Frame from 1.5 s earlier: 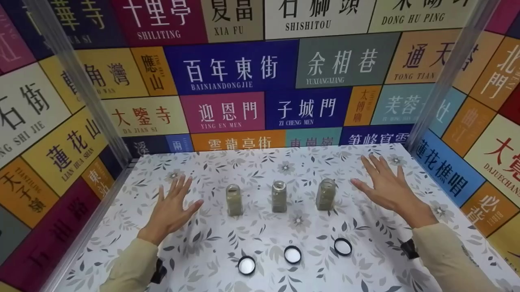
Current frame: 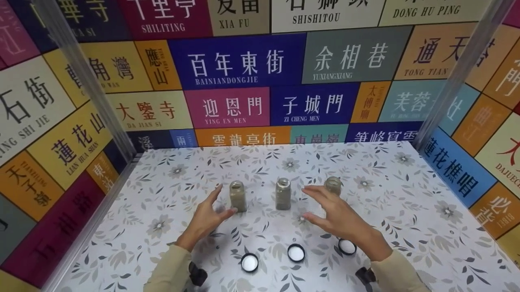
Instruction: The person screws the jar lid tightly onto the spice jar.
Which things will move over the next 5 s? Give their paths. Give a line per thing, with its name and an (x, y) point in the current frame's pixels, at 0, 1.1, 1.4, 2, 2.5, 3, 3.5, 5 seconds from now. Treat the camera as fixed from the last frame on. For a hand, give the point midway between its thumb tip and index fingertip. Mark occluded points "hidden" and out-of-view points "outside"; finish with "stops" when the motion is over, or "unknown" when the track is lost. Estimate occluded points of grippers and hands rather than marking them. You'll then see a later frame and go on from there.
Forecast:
black jar lid with white liner: (249, 262) (249, 262) (249, 262) (249, 262) (248, 261) (249, 249) (249, 237) (235, 190)
left hand: (234, 192) (240, 190) stops
right hand: (308, 198) (257, 239) (250, 250) (247, 256) (249, 263) (252, 249) (250, 235) (238, 186)

